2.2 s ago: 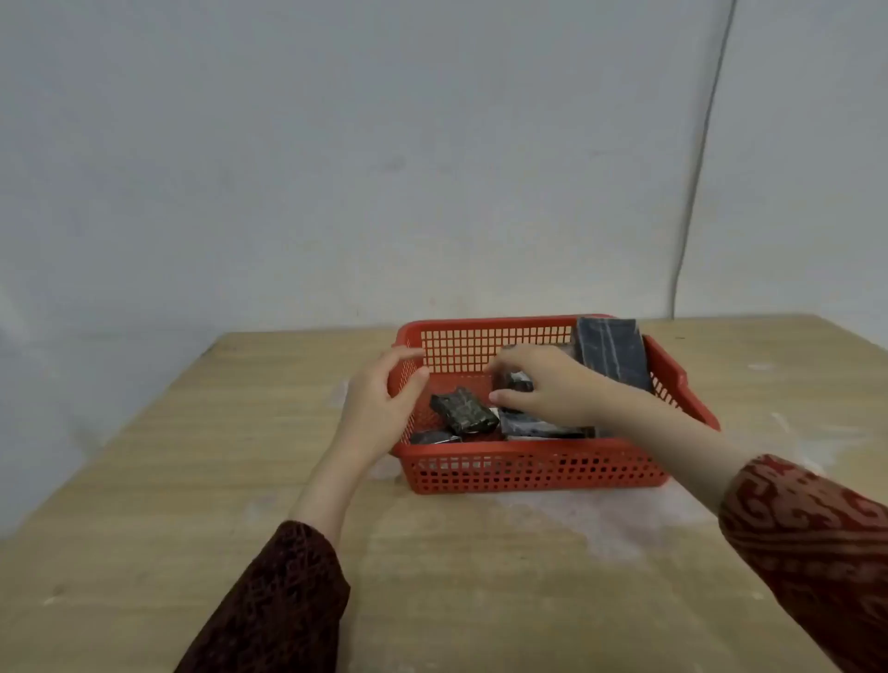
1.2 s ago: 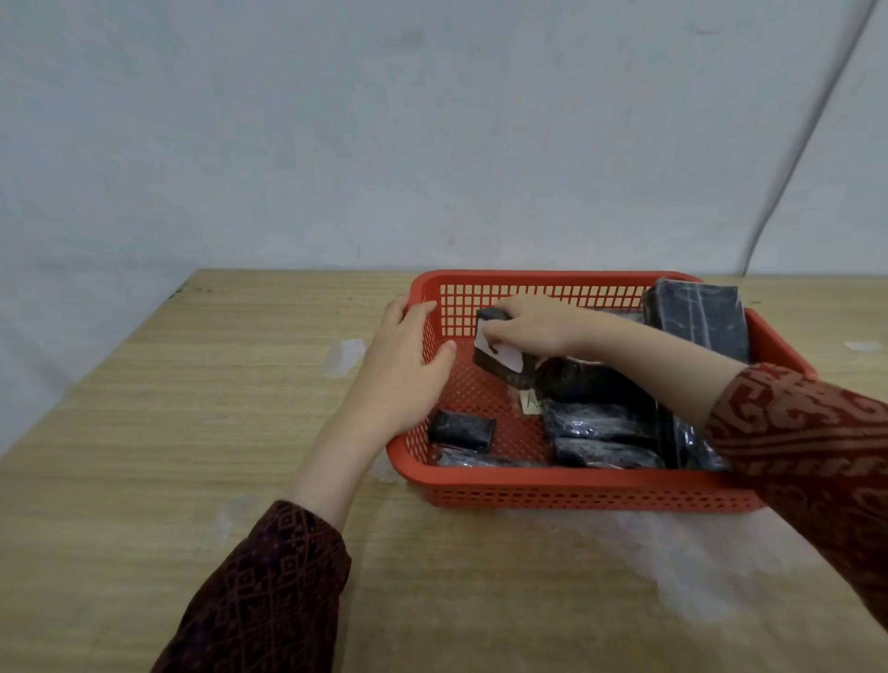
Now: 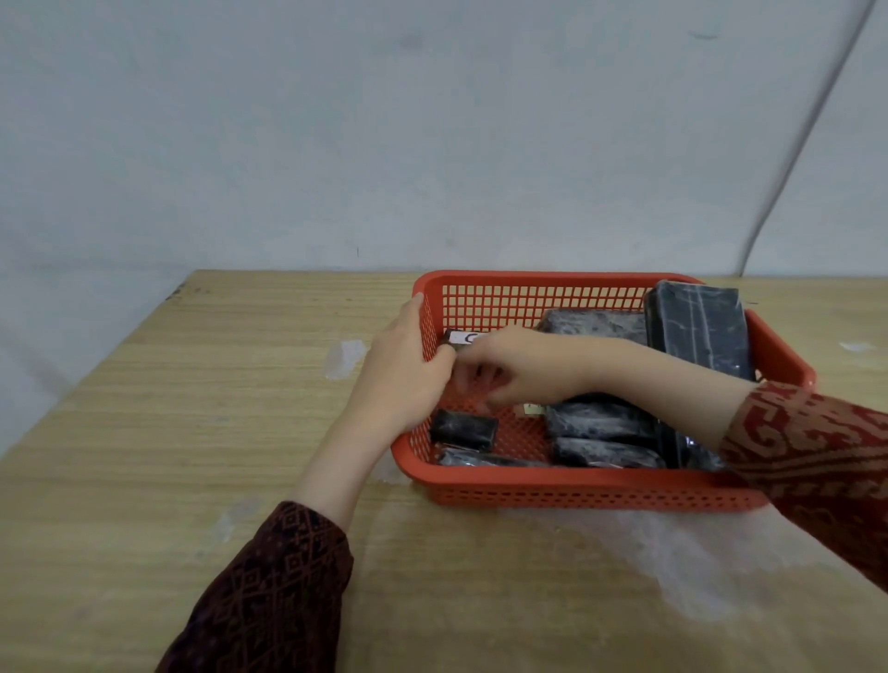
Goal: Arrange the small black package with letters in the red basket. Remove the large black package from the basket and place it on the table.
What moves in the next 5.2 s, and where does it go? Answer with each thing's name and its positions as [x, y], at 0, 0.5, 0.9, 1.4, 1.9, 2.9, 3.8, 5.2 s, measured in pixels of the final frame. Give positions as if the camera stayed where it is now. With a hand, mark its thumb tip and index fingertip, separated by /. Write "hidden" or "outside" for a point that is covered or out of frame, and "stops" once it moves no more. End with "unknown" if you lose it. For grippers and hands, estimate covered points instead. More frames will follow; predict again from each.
tiny black package labeled A: [463, 429] [469, 399] [474, 368] [470, 379] stops
medium-small black package labeled C: [599, 419] [599, 419] [599, 419] [599, 419] [599, 419] [559, 373] [482, 399] [479, 400]
large long flat black package labeled A: [702, 357] [702, 357] [702, 357] [702, 357] [702, 357] [702, 357] [702, 357] [782, 319]
left hand: [447, 333]/[426, 281] [442, 335]/[424, 282] [442, 336]/[426, 283] [442, 335]/[424, 283] [442, 335]/[422, 284] [444, 333]/[424, 283] [440, 333]/[422, 282] [685, 480]/[650, 454]
right hand: [474, 409]/[459, 390] [468, 394]/[460, 392] [470, 361]/[479, 360] [476, 391]/[477, 369] [483, 405]/[495, 385] [560, 360]/[542, 364] [486, 401]/[479, 376] [771, 351]/[810, 290]

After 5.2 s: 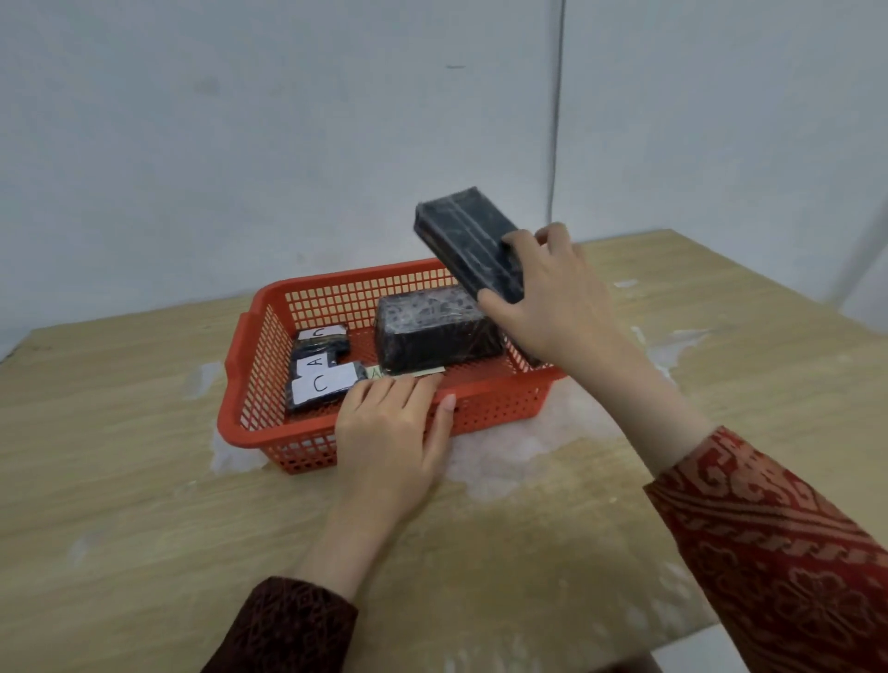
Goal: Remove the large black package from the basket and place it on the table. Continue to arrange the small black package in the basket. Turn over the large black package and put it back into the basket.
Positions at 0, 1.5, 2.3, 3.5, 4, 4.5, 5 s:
small black package labeled A: hidden [417, 396] [335, 408] stops
large long flat black package labeled A: [488, 266] [594, 348] stops
left hand: [445, 394]/[434, 386] [262, 354]/[264, 335] [259, 360]/[260, 339] [260, 360]/[256, 338] [259, 359]/[255, 337] [261, 358]/[259, 340] [390, 298]/[374, 282]
right hand: [483, 290]/[508, 244] [423, 406]/[403, 396] [309, 405]/[310, 397] [364, 398]/[360, 399] [351, 386]/[359, 402] [350, 409]/[357, 413] [460, 325]/[474, 278]

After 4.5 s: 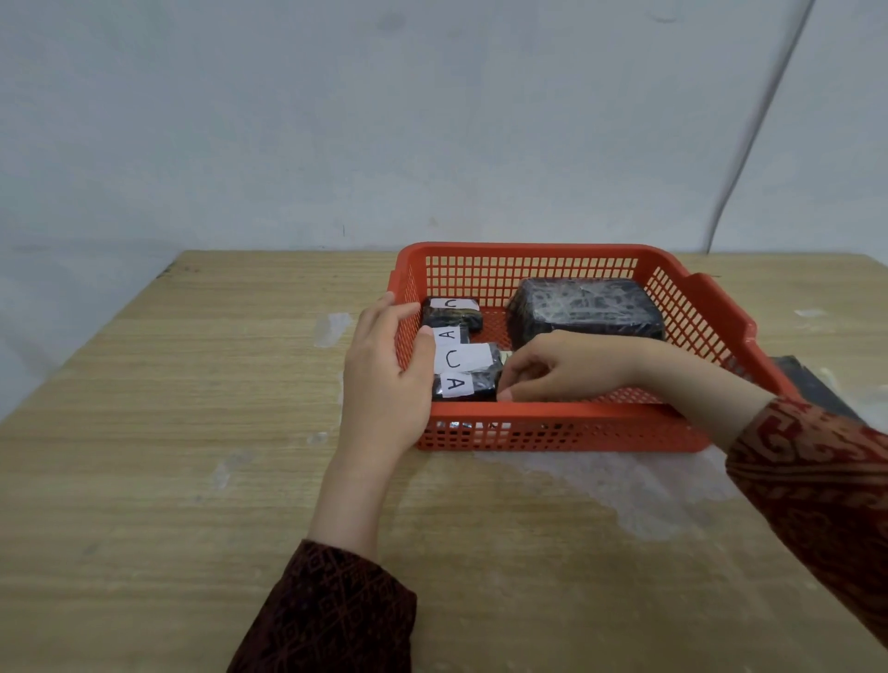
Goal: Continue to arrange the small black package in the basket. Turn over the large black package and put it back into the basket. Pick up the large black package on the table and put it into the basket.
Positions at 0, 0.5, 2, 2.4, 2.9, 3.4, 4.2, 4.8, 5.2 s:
large long flat black package labeled A: [813, 390] [813, 390] [813, 390] [813, 390] [813, 390] [813, 390] [813, 390] outside outside
large thick black package labeled A: [586, 312] [591, 324] [592, 261] [588, 231] [603, 247] [576, 285] [598, 306] stops
left hand: [424, 324]/[418, 304] [568, 283]/[542, 262] [537, 236]/[491, 210] [540, 211]/[508, 207] [593, 196]/[561, 186] [533, 266]/[502, 255] [806, 329]/[810, 285] outside [869, 283]/outside
right hand: [500, 398]/[499, 402] [620, 327]/[643, 276] [648, 255]/[641, 246] [635, 253]/[625, 243] [652, 203]/[655, 196] [636, 283]/[650, 259] [825, 349]/[825, 312] outside outside

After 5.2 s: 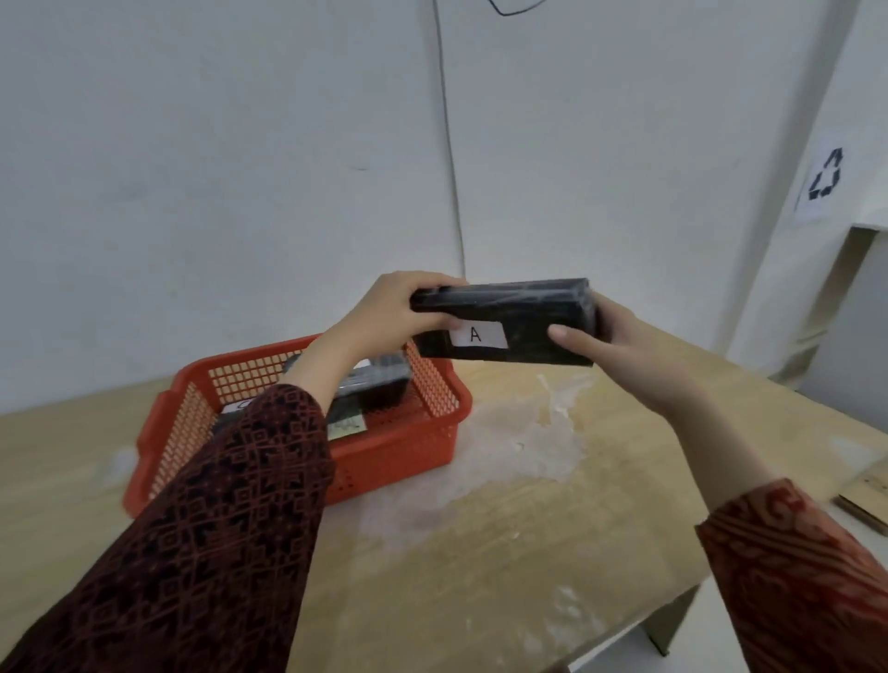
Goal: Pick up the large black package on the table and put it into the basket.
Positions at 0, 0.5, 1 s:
large long flat black package labeled A: [502, 323] [342, 372] [332, 418]
left hand: [456, 325]/[463, 293] [306, 375]/[286, 359] [317, 435]/[302, 414]
right hand: [541, 324]/[532, 302] [413, 345]/[433, 329] [396, 415]/[403, 368]

